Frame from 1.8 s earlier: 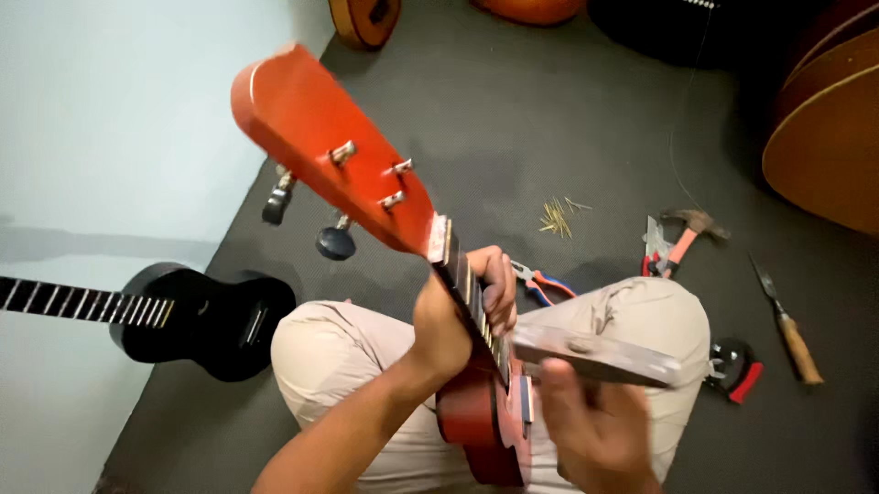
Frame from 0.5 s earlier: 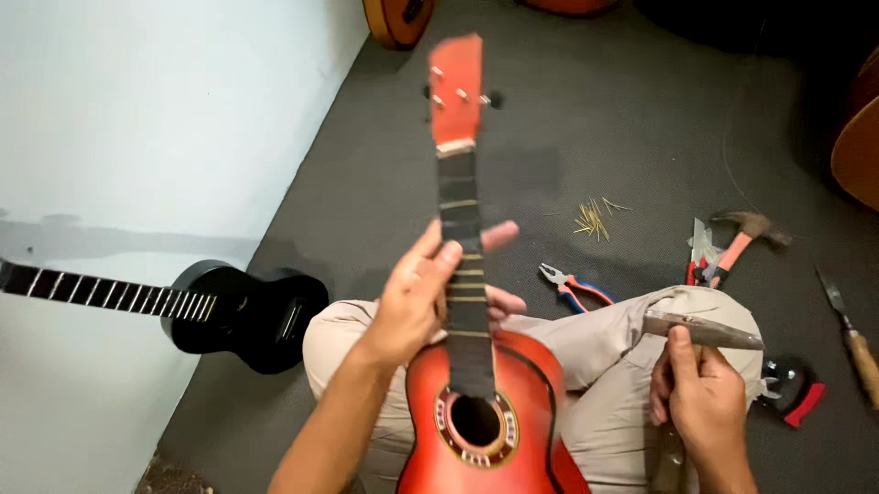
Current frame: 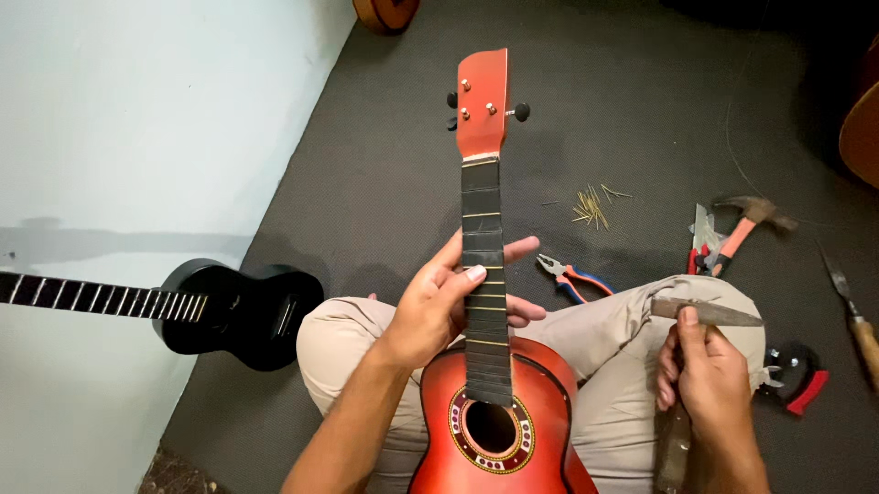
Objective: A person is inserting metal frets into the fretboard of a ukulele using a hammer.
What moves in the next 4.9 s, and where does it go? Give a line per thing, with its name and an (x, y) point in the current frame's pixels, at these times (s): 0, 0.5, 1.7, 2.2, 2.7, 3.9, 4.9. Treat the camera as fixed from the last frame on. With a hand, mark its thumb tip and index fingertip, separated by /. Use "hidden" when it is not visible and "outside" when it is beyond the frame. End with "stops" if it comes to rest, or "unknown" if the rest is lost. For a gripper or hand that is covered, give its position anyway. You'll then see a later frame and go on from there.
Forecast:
red-orange ukulele: (486, 329) (485, 336) (484, 356) (483, 360) (478, 349) (486, 345) (484, 345)
wooden-handled cross-peen hammer: (694, 354) (699, 355) (527, 375) (497, 390) (551, 362) (651, 336) (639, 336)
left hand: (485, 269)/(508, 230) (485, 272)/(505, 242) (475, 319)/(519, 293) (479, 321)/(518, 280) (473, 304)/(513, 270) (489, 306)/(501, 291) (479, 310)/(507, 289)
right hand: (688, 307)/(674, 351) (686, 310)/(674, 350) (570, 378)/(574, 342) (557, 380)/(560, 341) (586, 359)/(587, 323) (632, 326)/(643, 355) (629, 328)/(649, 360)

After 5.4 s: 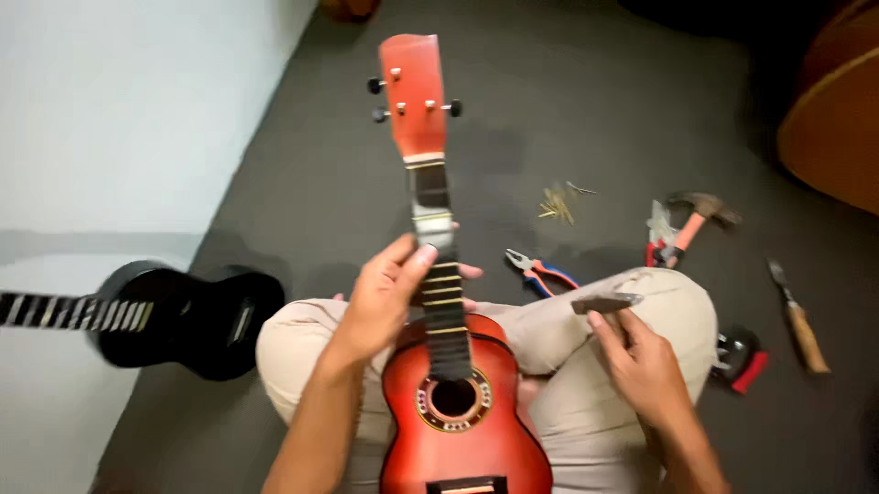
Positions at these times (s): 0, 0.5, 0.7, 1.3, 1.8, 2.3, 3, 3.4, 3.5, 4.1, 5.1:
red-orange ukulele: (445, 318) (446, 309) (444, 310) (444, 310) (443, 309) (450, 306) (456, 301) (460, 303) (458, 302) (468, 306) (477, 303)
wooden-handled cross-peen hammer: (615, 329) (519, 259) (483, 230) (490, 251) stops
small brass fret wire: hidden hidden hidden hidden hidden (563, 180) (454, 234) (459, 234) (460, 236) (476, 236) (477, 292)
left hand: (431, 252)/(455, 231) (446, 245)/(453, 238) (469, 260)/(460, 240) (447, 256)/(452, 247) (448, 254)/(451, 249) (453, 259)/(459, 249) (432, 235)/(440, 266) (450, 240)/(461, 257) (448, 239)/(463, 253) (442, 245)/(467, 250) (468, 298)/(489, 262)
right hand: (595, 321)/(623, 351) (528, 291)/(532, 266) (497, 258)/(504, 233) (570, 194)/(570, 180) (593, 196)/(595, 191) (570, 181)/(566, 181) (478, 234)/(478, 227) (483, 236)/(481, 225) (489, 237)/(492, 220) (496, 242)/(506, 218) (501, 301)/(508, 283)

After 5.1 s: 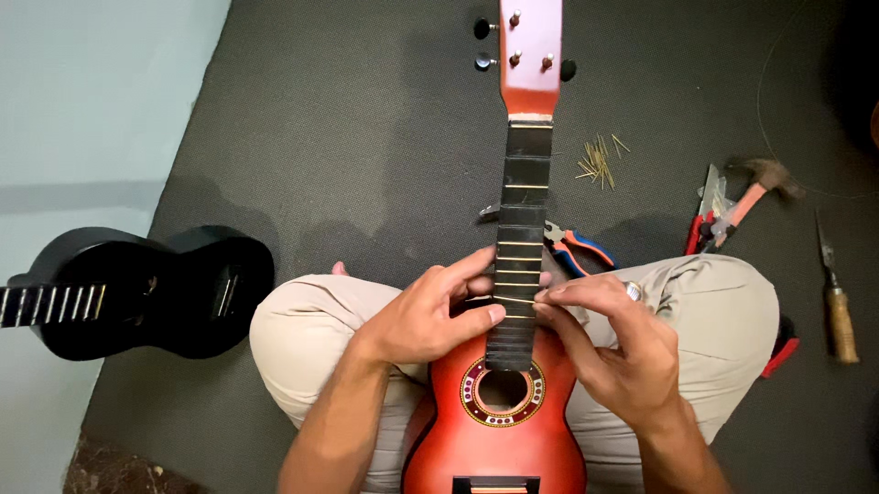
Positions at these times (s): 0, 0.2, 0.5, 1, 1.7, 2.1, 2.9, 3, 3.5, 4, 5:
small brass fret wire: (515, 301) (515, 303) (519, 298) (517, 299) (512, 306) (516, 328) (513, 332) stops
left hand: (505, 309)/(529, 260) (503, 301)/(528, 267) (503, 300)/(531, 265) (501, 299)/(523, 268) (485, 291)/(522, 272) (488, 336)/(512, 244) (495, 330)/(510, 243) (496, 330)/(512, 246) (495, 329)/(516, 245) (487, 327)/(513, 250) (488, 326)/(506, 248)
right hand: (543, 311)/(557, 296) (538, 313)/(552, 301) (546, 311)/(566, 293) (542, 314)/(561, 293) (542, 321)/(570, 299) (550, 341)/(578, 332) (541, 342)/(566, 338) (541, 342)/(566, 339) (543, 344)/(572, 330) (534, 341)/(564, 326) (535, 343)/(564, 328)

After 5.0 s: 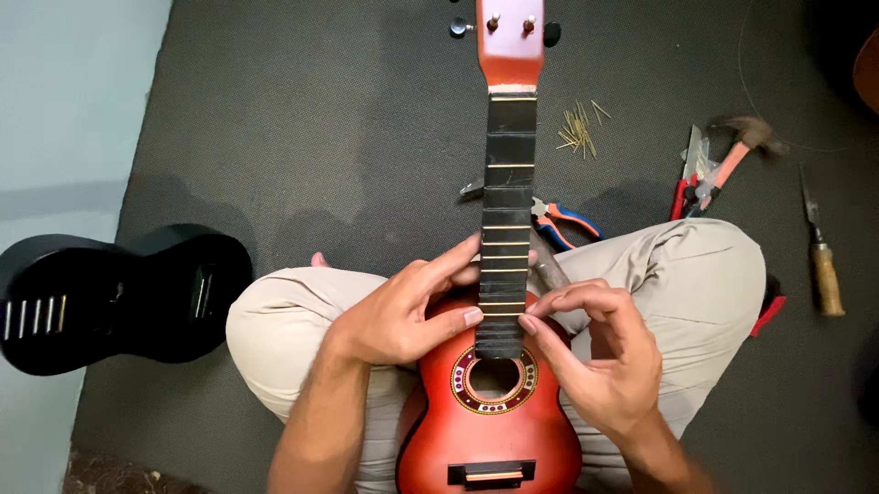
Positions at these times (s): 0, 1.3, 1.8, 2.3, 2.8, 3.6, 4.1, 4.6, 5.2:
red-orange ukulele: (503, 296) (505, 296) (508, 295) (503, 295) (504, 291) (494, 280) (487, 284) (441, 277) (437, 273)
wooden-handled cross-peen hammer: (544, 261) (544, 261) (544, 261) (544, 261) (544, 261) (544, 261) (544, 261) (544, 261) (494, 217)
small brass fret wire: (501, 314) (509, 314) (504, 313) (509, 312) (507, 309) (500, 300) (488, 302) (450, 293) (447, 284)
left hand: (480, 312)/(494, 230) (498, 321)/(491, 227) (492, 326)/(493, 232) (495, 318)/(492, 226) (497, 311)/(502, 223) (493, 300)/(510, 238) (500, 320)/(503, 230) (456, 292)/(431, 225) (456, 283)/(424, 217)
right hand: (529, 324)/(558, 308) (531, 319)/(553, 299) (531, 319)/(553, 297) (544, 316)/(559, 297) (524, 330)/(534, 278) (510, 313)/(515, 282) (500, 303)/(504, 277) (537, 241)/(539, 218) (495, 237)/(506, 213)

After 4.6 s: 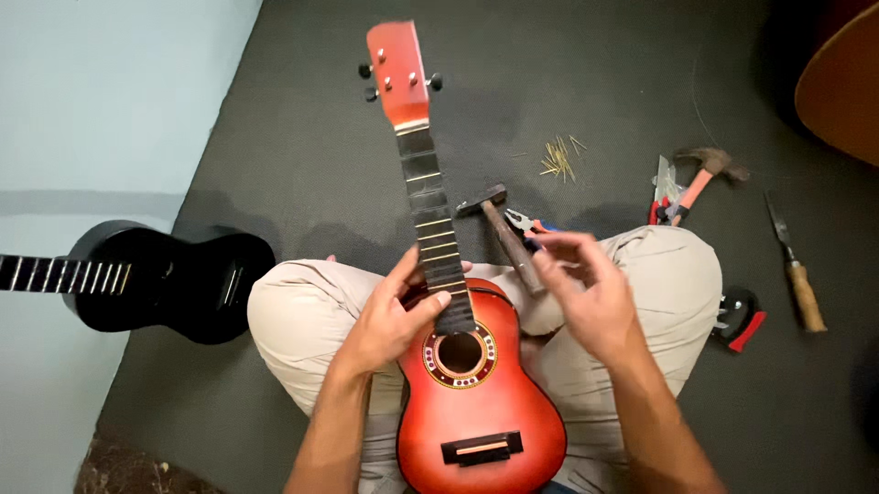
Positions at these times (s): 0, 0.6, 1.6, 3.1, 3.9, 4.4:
red-orange ukulele: (448, 285) (445, 285) (462, 286) (459, 290) (454, 302) (465, 308)
wooden-handled cross-peen hammer: (508, 240) (505, 235) (566, 324) (564, 341) (583, 331) (561, 329)
left hand: (460, 297)/(441, 242) (460, 291)/(436, 239) (463, 290)/(465, 246) (460, 297)/(465, 262) (430, 288)/(452, 254) (461, 286)/(481, 289)
right hand: (531, 257)/(534, 240) (499, 261)/(511, 243) (582, 368)/(593, 364) (570, 376)/(584, 361) (541, 389)/(559, 369) (525, 392)/(537, 359)

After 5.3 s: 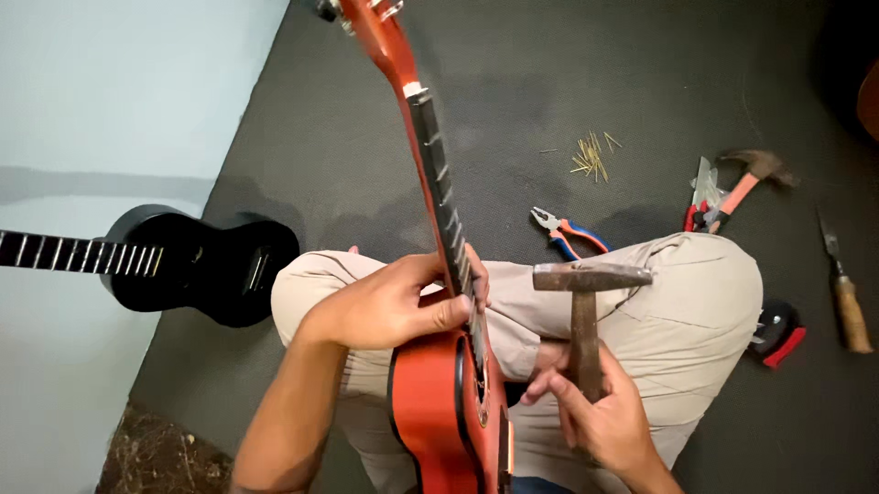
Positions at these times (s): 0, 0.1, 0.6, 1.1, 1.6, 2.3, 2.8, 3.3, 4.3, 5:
red-orange ukulele: (464, 305) (460, 304) (450, 312) (456, 305) (473, 307) (471, 306) (472, 310) (476, 323) stops
wooden-handled cross-peen hammer: (585, 327) (582, 331) (568, 363) (565, 366) (559, 370) (565, 380) (554, 382) (568, 387) (573, 386) (580, 395)
left hand: (476, 302)/(480, 305) (476, 318)/(479, 305) (444, 310)/(469, 316) (453, 297)/(472, 307) (474, 301)/(487, 311) (466, 299)/(484, 309) (471, 306)/(489, 312) (472, 320)/(491, 329) stops
right hand: (553, 372)/(556, 369) (550, 379)/(548, 365) (569, 410)/(545, 414) (570, 414)/(544, 422) (565, 415)/(542, 428) (557, 417)/(534, 375) (542, 415)/(537, 420) (557, 419)/(551, 439) (562, 425)/(544, 437) (569, 426)/(559, 444)

